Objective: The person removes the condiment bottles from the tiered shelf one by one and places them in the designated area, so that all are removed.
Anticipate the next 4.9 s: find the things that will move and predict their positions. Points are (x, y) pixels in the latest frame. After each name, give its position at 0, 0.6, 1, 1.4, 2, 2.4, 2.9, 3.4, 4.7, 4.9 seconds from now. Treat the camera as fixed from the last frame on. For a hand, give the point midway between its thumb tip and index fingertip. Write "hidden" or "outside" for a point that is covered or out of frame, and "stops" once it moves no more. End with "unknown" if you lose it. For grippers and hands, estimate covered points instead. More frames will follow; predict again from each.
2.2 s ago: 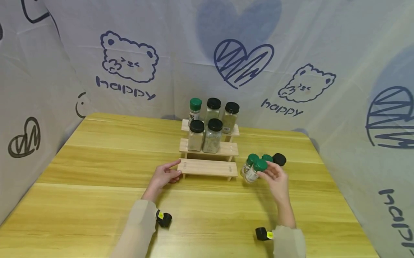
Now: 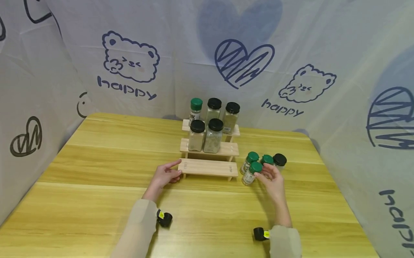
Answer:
black-lidded jar of gray seasoning: (213, 136) (213, 136) (213, 136) (213, 136) (213, 136) (213, 136) (214, 136) (214, 136) (222, 139) (225, 140)
right hand: (254, 166) (254, 157) (248, 152) (237, 146) (224, 136) (221, 134) (217, 134) (216, 134) (224, 136) (227, 137)

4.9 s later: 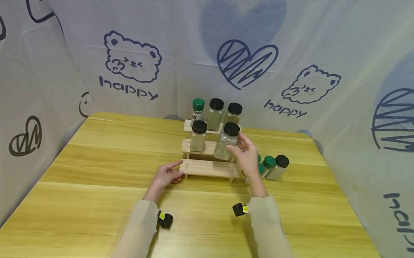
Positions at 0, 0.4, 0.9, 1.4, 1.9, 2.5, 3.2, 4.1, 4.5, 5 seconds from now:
black-lidded jar of gray seasoning: (227, 141) (234, 145) (248, 152) (262, 160) (279, 168) (277, 176) (270, 179) stops
right hand: (229, 138) (238, 142) (252, 149) (267, 157) (282, 165) (279, 171) (271, 173) (269, 171) (272, 172) (281, 167)

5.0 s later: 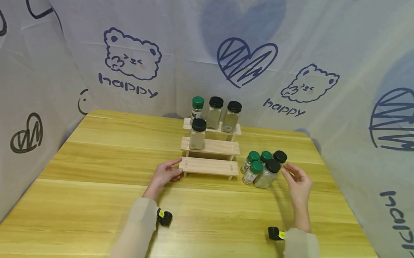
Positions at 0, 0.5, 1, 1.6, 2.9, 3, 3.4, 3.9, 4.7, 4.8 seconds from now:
black-lidded jar of beige powder: (198, 134) (198, 134) (198, 134) (198, 134) (198, 134) (198, 134) (198, 134) (197, 134) (213, 136) (216, 138)
right hand: (280, 166) (269, 158) (251, 152) (233, 144) (208, 129) (206, 128) (202, 128) (200, 128) (216, 129) (219, 130)

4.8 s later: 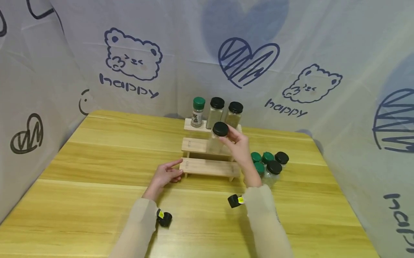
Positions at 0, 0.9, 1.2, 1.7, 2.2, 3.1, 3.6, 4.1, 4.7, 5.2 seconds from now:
black-lidded jar of beige powder: (217, 138) (249, 155) (264, 161) (290, 168) (302, 174) (289, 178) (286, 177) stops
right hand: (220, 131) (254, 147) (269, 154) (294, 162) (305, 167) (287, 170) (284, 168) (283, 168) (287, 167) (292, 161)

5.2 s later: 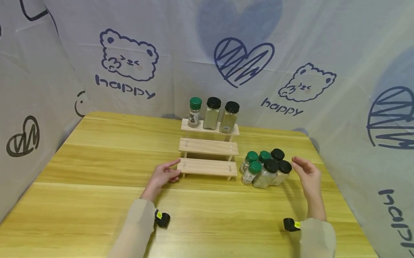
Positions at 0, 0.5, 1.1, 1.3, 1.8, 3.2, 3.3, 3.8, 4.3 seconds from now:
right hand: (289, 160) (280, 152) (257, 141) (252, 138) (242, 125) (230, 112) (230, 112) (231, 112) (235, 113)

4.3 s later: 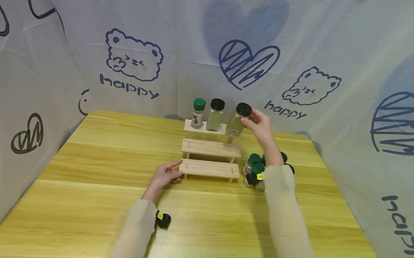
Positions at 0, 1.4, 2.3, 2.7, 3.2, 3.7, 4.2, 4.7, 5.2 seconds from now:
black-lidded jar of brown spice: (238, 120) (257, 160) (262, 183) (259, 188) stops
right hand: (239, 115) (261, 153) (265, 177) (262, 181) (260, 182) (260, 184) (263, 187) (263, 185) (263, 171)

